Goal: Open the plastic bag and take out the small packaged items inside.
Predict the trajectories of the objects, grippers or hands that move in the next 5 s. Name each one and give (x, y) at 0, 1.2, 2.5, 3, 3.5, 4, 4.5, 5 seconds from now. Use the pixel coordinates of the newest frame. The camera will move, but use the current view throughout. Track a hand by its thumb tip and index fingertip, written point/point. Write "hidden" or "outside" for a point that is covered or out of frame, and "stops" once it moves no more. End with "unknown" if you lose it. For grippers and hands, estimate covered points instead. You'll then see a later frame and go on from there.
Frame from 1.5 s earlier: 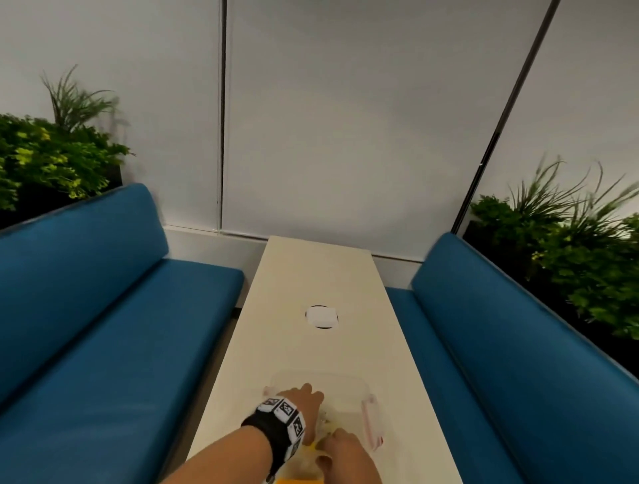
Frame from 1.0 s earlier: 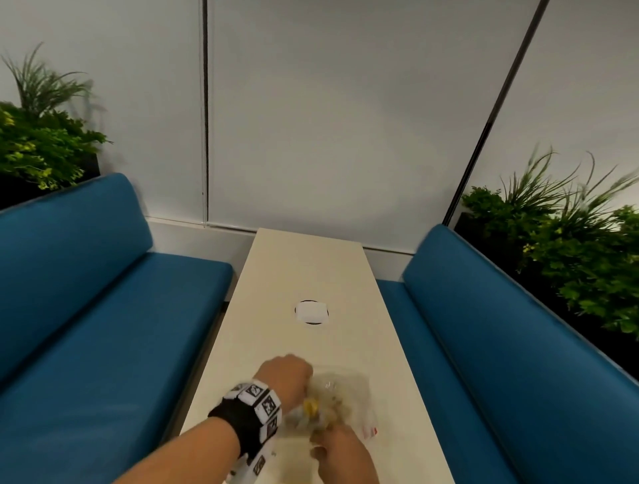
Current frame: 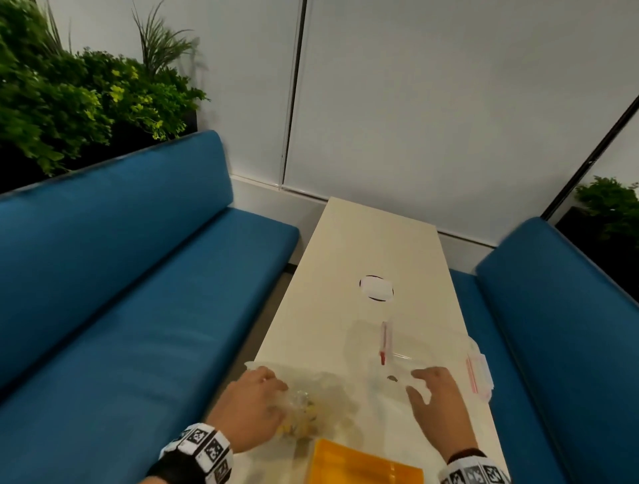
translucent plastic bag: (305, 409) (288, 395) (295, 405) (292, 394) (299, 381) (310, 354) (315, 388) (296, 395)
left hand: (281, 405)/(289, 387) (255, 344)/(264, 340) (319, 334)/(321, 337) (231, 321)/(233, 329) (277, 306)/(274, 315) (257, 340)/(268, 347) (286, 381)/(297, 384) (271, 361)/(285, 367)
right hand: (409, 390)/(409, 375) (350, 368)/(348, 354) (361, 356)/(361, 357) (377, 348)/(376, 350) (355, 329)/(361, 338) (361, 367)/(355, 366) (369, 389)/(368, 381) (317, 398)/(327, 410)

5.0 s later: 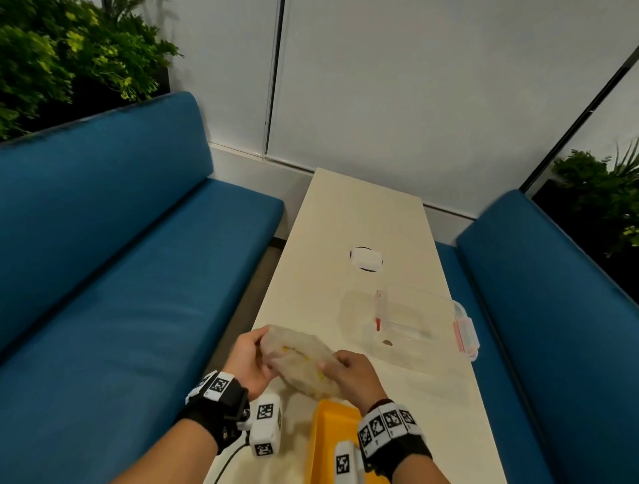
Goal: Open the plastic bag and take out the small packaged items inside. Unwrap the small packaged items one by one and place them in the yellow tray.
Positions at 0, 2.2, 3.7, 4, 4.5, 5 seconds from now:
translucent plastic bag: (299, 361) (312, 344) (293, 354) stops
bunch of yellow-tagged tea bags: hidden (309, 364) (303, 345) (299, 344) (298, 359) (290, 377)
left hand: (272, 331)/(285, 336) (313, 363)/(313, 369) (307, 327)/(316, 320) (307, 322)/(311, 312) (302, 333)/(312, 331) (296, 342)/(317, 358)
right hand: (320, 363)/(330, 374) (349, 359)/(335, 346) (337, 341)/(341, 329) (324, 340)/(332, 324) (309, 350)/(309, 343) (298, 361)/(297, 356)

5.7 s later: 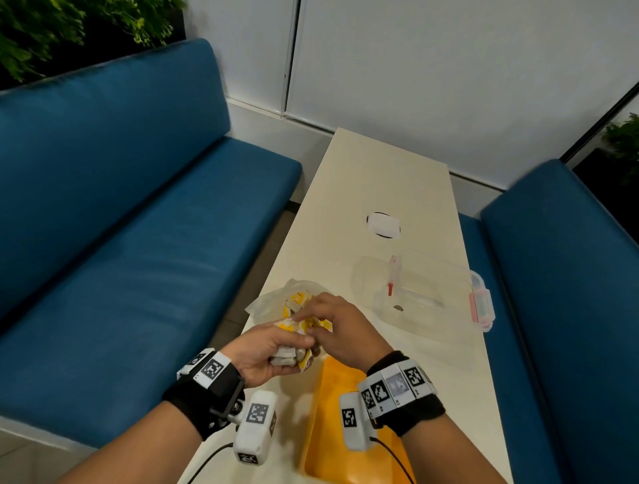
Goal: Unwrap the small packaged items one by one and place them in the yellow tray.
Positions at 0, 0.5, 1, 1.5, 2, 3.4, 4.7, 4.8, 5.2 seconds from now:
yellow tray: (357, 424) (357, 424) (357, 424) (357, 424) (358, 445) stops
bunch of yellow-tagged tea bags: (292, 345) (278, 350) (259, 362) (268, 425) (282, 454) (283, 434) (273, 414) (272, 413) (267, 412)
tea bag with yellow tag: hidden (345, 336) (347, 384) (336, 381) (316, 391) hidden (329, 440) stops
left hand: (314, 346)/(315, 334) (303, 352)/(308, 329) (282, 373)/(293, 340) (291, 444)/(302, 411) (300, 475)/(316, 432) (308, 448)/(309, 423) (293, 411)/(301, 395) (289, 399)/(297, 392) (289, 408)/(291, 393)
right hand: (309, 330)/(291, 317) (353, 326)/(350, 326) (363, 370)/(352, 372) (343, 371)/(339, 372) (319, 385)/(315, 386) (287, 413)/(281, 400) (296, 389)/(284, 378) (297, 390)/(289, 378) (307, 387)/(303, 385)

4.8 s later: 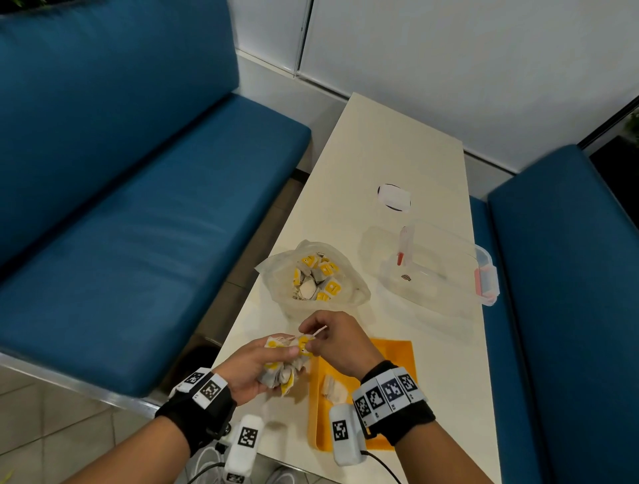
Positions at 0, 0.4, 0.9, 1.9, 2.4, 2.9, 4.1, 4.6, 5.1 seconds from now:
bunch of yellow-tagged tea bags: (284, 363) (278, 362) (276, 360) (298, 369) stops
tea bag with yellow tag: (334, 390) (334, 390) (334, 390) (334, 390) (334, 390) (331, 387) (351, 383) (351, 388) (334, 385)
tea bag with yellow tag: (305, 342) (308, 346) (329, 340) (327, 352) (326, 350) stops
left hand: (302, 351)/(306, 346) (300, 360)/(301, 347) (301, 356)/(299, 348) (318, 373)/(309, 363) stops
right hand: (308, 344)/(301, 332) (317, 342)/(314, 340) (341, 332)/(339, 331) (338, 350)/(331, 350) (334, 342)/(343, 346) (335, 402)/(339, 373) (360, 386)/(352, 382) (354, 383)/(358, 381) (340, 386)/(337, 380)

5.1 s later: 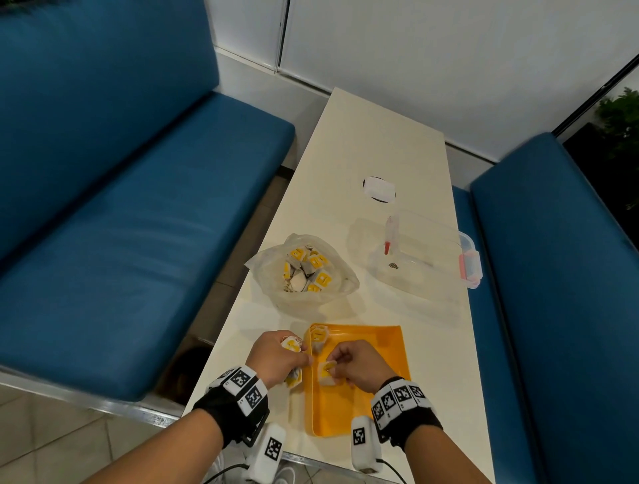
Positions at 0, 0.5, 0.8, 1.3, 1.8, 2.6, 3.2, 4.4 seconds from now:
bunch of yellow-tagged tea bags: (293, 358) (293, 358) (293, 358) (278, 349) (277, 347) (274, 347) (277, 349) (292, 349)
tea bag with yellow tag: (327, 372) (317, 350) (318, 348) (315, 351) (315, 351) (315, 351) (315, 351) hidden
tea bag with yellow tag: hidden hidden hidden hidden (298, 344) (297, 325) (334, 342) (319, 342)
left hand: (311, 361)/(304, 352) (311, 361)/(302, 353) (310, 361)/(303, 354) (300, 338)/(297, 334) (294, 326)/(297, 328) (299, 342)/(299, 332) (300, 344)/(298, 335) (311, 361)/(305, 347)
right hand: (334, 373)/(331, 368) (323, 360)/(323, 353) (321, 355)/(323, 352) (322, 339)/(329, 334) (297, 348)/(300, 346) (303, 327)/(304, 325) (341, 338)/(343, 337) (321, 350)/(320, 347)

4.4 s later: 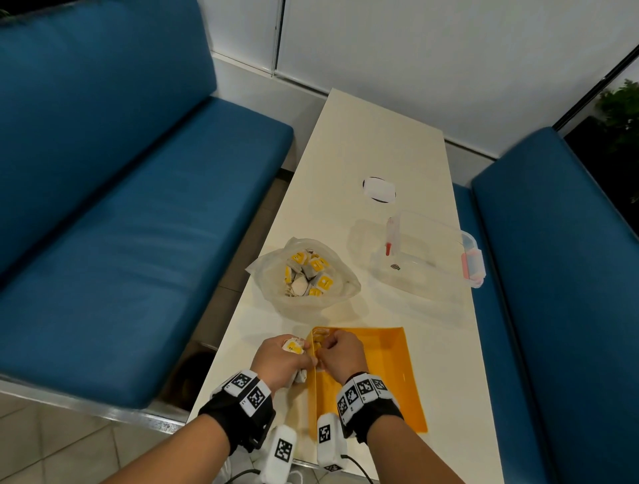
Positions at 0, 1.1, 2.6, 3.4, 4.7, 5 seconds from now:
bunch of yellow-tagged tea bags: (295, 354) (276, 353) (276, 355) (269, 362) (263, 361) (264, 361)
tea bag with yellow tag: (321, 346) hidden hidden (320, 368) stops
tea bag with yellow tag: hidden (301, 350) (309, 356) (314, 350) (321, 336) (329, 342)
left hand: (314, 366)/(308, 352) (290, 322)/(297, 329) (296, 359)/(297, 337) (288, 359)/(296, 339) (281, 356)/(288, 341) (281, 357)/(289, 342)
right hand: (324, 354)/(323, 351) (310, 349)/(302, 344) (306, 354)/(304, 343) (329, 348)/(306, 342) (326, 332)/(328, 328) (335, 341)/(336, 334)

